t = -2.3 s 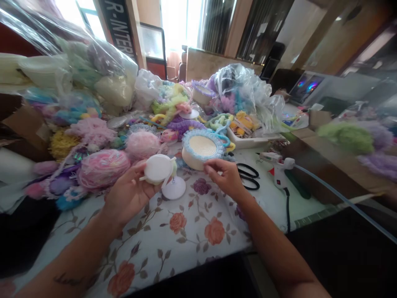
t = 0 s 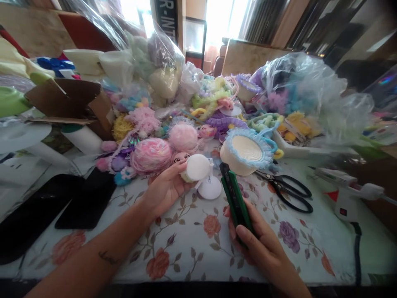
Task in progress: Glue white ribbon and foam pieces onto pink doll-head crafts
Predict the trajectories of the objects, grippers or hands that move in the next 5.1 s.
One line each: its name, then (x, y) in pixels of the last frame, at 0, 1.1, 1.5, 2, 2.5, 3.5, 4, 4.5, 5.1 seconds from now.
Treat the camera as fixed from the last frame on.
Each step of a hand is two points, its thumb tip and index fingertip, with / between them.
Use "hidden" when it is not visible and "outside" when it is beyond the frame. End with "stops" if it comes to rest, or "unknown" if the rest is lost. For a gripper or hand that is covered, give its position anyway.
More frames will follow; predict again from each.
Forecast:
green utility knife: (236, 201) (219, 202) (230, 211) (226, 214) (227, 211) (227, 218) (225, 215) (231, 202) (238, 213)
left hand: (187, 163)/(194, 157) (191, 168)/(193, 157) (192, 168)/(195, 157) (190, 167)/(194, 155) (190, 168)/(194, 156) (191, 168)/(193, 156) (191, 169)/(195, 158) stops
right hand: (236, 221)/(228, 200) (222, 215)/(222, 190) (237, 225)/(232, 197) (233, 225)/(227, 198) (234, 225)/(229, 197) (237, 229)/(229, 205) (236, 227)/(227, 202) (237, 213)/(230, 188) (244, 226)/(236, 200)

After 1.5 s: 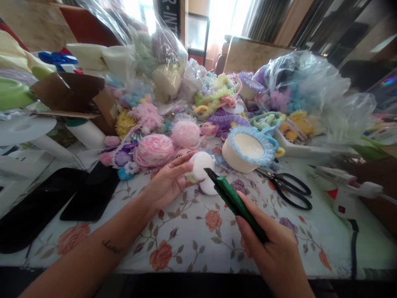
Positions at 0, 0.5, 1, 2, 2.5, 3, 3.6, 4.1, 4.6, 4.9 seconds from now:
pale green doll craft with white round base: (201, 166) (200, 166) (200, 166) (200, 166) (201, 167) (202, 171) (203, 170) (203, 174) (203, 176) (204, 181)
green utility knife: (234, 203) (230, 205) (231, 203) (231, 210) (229, 207) (235, 195) (241, 205) (246, 205) (244, 205) (242, 199)
left hand: (195, 163)/(199, 152) (194, 162)/(197, 151) (194, 163)/(197, 151) (195, 163)/(197, 152) (195, 164)/(198, 154) (196, 167)/(200, 156) (197, 166)/(201, 156) (198, 168)/(203, 160) (198, 169)/(203, 160) (200, 173)/(207, 166)
right hand: (239, 218)/(235, 192) (236, 218)/(230, 192) (236, 218)/(232, 192) (239, 222)/(231, 199) (238, 220)/(229, 197) (240, 207)/(233, 184) (246, 220)/(238, 195) (254, 221)/(246, 196) (256, 218)/(247, 195) (252, 213)/(243, 190)

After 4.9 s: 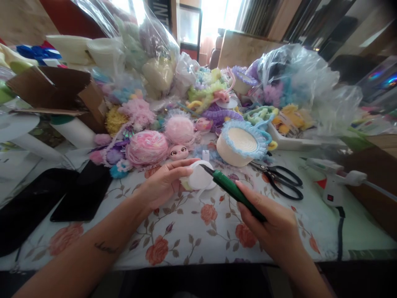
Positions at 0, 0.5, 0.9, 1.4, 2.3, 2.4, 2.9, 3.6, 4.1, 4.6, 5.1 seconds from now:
green utility knife: (234, 190) (234, 191) (239, 192) (239, 192) (241, 192) (242, 194) (232, 194) (238, 203) (238, 203) (236, 202) (235, 203)
right hand: (245, 205)/(237, 182) (246, 204)/(237, 184) (250, 205)/(242, 184) (250, 205)/(242, 184) (252, 206)/(243, 186) (252, 207)/(243, 188) (245, 207)/(236, 187) (250, 216)/(239, 193) (250, 216)/(238, 194) stops

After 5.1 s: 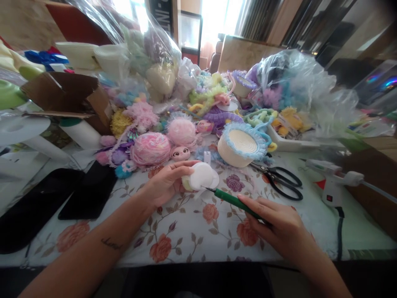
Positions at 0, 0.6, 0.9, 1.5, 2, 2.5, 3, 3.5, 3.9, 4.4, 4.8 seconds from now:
pale green doll craft with white round base: (199, 176) (199, 179) (198, 179) (199, 179) (200, 180) (199, 179) (197, 166) stops
green utility knife: (236, 202) (234, 204) (241, 206) (246, 204) (241, 203) (241, 197) (246, 187) (233, 190) stops
left hand: (196, 169)/(201, 163) (197, 170)/(203, 166) (198, 170)/(203, 166) (197, 170)/(203, 166) (198, 171)/(204, 168) (198, 171)/(202, 166) (192, 162)/(196, 152) stops
right hand: (251, 212)/(237, 194) (250, 214)/(236, 197) (256, 216)/(242, 197) (260, 213)/(244, 195) (257, 212)/(240, 194) (255, 207)/(241, 189) (254, 200)/(248, 179) (239, 204)/(234, 183) (238, 201)/(234, 181) stops

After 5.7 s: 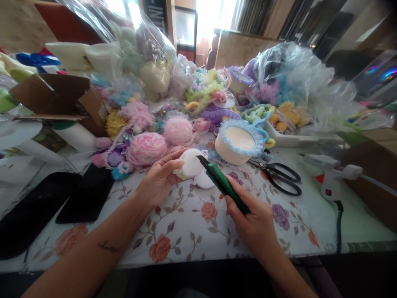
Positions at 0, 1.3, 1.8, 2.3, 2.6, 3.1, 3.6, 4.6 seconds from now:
green utility knife: (223, 184) (318, 208) (386, 217) (353, 197) stops
white hot glue gun: (332, 172) (332, 172) (332, 172) (332, 172) (332, 172) (333, 171) (296, 189) (246, 191)
left hand: (187, 158)/(192, 150) (186, 155)/(190, 146) (189, 157)/(193, 151) (189, 160)/(193, 151) (180, 157)/(186, 148) (178, 157)/(185, 152) (180, 157)/(186, 153) (189, 160)/(195, 152)
right hand: (232, 200)/(226, 178) (320, 222)/(314, 216) (377, 216)/(378, 217) (382, 231)/(373, 219) (332, 197)/(346, 189) (317, 179)/(326, 187) (270, 200)/(264, 203) (227, 201)/(220, 206)

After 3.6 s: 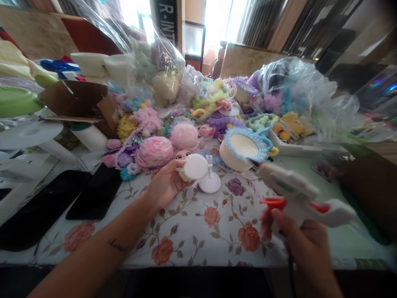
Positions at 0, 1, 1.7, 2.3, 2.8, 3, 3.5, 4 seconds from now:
pale green doll craft with white round base: (195, 168) (201, 170) (203, 173) (203, 172) stops
white hot glue gun: (299, 197) (250, 198) (243, 198) (245, 197) (244, 196) (239, 199) stops
left hand: (187, 161)/(192, 158) (195, 165)/(201, 157) (199, 169)/(205, 160) (199, 168)/(204, 159) (197, 166)/(203, 157) stops
right hand: (273, 207)/(268, 210) (230, 207)/(223, 211) (227, 206)/(226, 227) (227, 206)/(231, 236) (226, 206)/(230, 235) (224, 210)/(229, 238) (224, 206)/(225, 230) (222, 210)/(227, 235)

